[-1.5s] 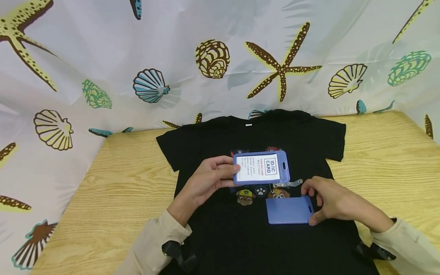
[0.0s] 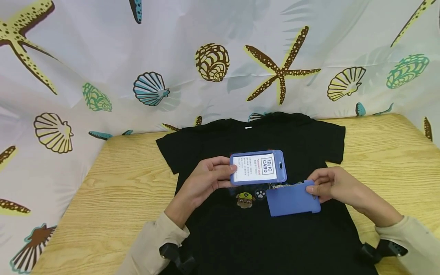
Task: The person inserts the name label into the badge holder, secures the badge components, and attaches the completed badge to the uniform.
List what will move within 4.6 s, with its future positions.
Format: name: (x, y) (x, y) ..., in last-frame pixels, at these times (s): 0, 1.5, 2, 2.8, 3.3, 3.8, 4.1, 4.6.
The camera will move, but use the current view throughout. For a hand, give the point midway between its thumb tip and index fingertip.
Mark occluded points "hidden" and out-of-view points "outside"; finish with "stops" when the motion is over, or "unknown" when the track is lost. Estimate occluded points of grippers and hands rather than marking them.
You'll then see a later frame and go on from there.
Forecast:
blue badge back cover: (293, 199) (314, 163) (309, 169) (305, 175) stops
right hand: (286, 183) (309, 154) (305, 158) (299, 162) stops

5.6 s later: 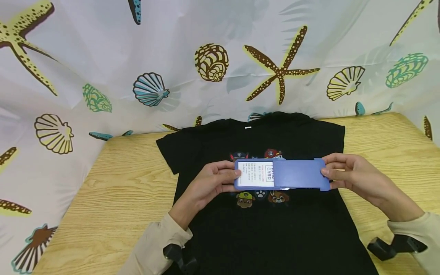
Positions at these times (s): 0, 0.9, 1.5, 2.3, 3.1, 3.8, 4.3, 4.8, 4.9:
blue badge holder with ID card: (261, 175) (263, 176) (262, 176) (262, 177) (264, 180) (268, 186) stops
blue badge back cover: (301, 174) (297, 175) (295, 176) (295, 176) (290, 180) (283, 186) stops
left hand: (227, 168) (228, 169) (227, 169) (225, 168) (229, 171) (232, 176) stops
right hand: (298, 166) (297, 168) (296, 169) (296, 168) (292, 172) (285, 177) stops

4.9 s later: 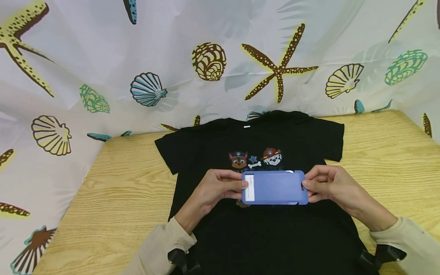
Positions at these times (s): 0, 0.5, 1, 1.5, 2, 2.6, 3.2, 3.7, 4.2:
blue badge holder with ID card: (269, 187) (270, 188) (271, 189) (274, 192) (274, 192) (276, 193) (277, 194) (276, 195) (268, 182)
blue badge back cover: (280, 187) (280, 188) (281, 189) (279, 192) (279, 192) (277, 193) (278, 194) (277, 195) (268, 182)

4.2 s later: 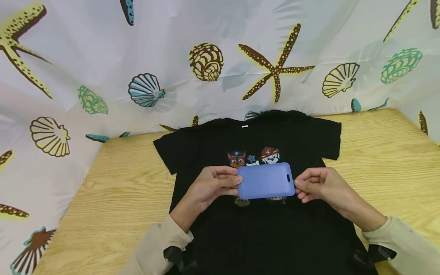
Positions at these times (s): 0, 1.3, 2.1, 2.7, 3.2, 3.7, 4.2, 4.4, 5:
blue badge holder with ID card: (265, 181) (261, 175) stops
blue badge back cover: (266, 181) (261, 175) (262, 176) (259, 175) stops
left hand: (227, 173) (222, 169) (223, 169) (221, 167) stops
right hand: (275, 179) (272, 178) (270, 175) (268, 178) stops

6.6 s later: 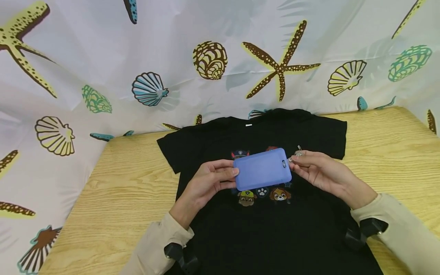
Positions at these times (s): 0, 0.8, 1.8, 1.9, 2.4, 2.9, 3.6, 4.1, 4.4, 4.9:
blue badge holder with ID card: (262, 169) (258, 166) (267, 174) (261, 177) (256, 185) (262, 195) (255, 198) (260, 204) (259, 207) (257, 210)
blue badge back cover: (263, 169) (258, 166) (267, 174) (261, 177) (256, 185) (262, 195) (255, 198) (260, 204) (259, 207) (257, 210)
metal badge clip with clear strap: (294, 158) (291, 157) (276, 164) (276, 165) (267, 172) (269, 176) (260, 169) (258, 171) stops
left hand: (224, 166) (221, 164) (232, 170) (234, 172) (238, 173) (243, 177) (244, 178) (246, 181) stops
right hand: (275, 155) (275, 153) (268, 157) (266, 158) (258, 164) (254, 166) (244, 162) stops

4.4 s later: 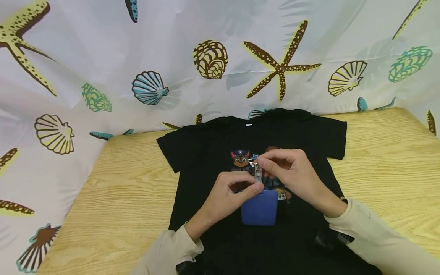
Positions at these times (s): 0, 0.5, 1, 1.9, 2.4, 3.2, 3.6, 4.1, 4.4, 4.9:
blue badge holder with ID card: (259, 207) (257, 210) (257, 214) (258, 214) (255, 219) (265, 199) (268, 199) (274, 195) (284, 201) (290, 207)
metal badge clip with clear strap: (258, 172) (258, 172) (258, 172) (257, 173) (259, 178) (265, 168) (269, 166) (272, 162) (277, 169) (278, 170)
left hand: (246, 182) (246, 183) (246, 183) (245, 184) (240, 186) (241, 158) (247, 153) (250, 153) (252, 154) (253, 155)
right hand: (244, 160) (244, 161) (244, 161) (241, 161) (243, 162) (254, 156) (257, 154) (260, 155) (264, 157) (264, 158)

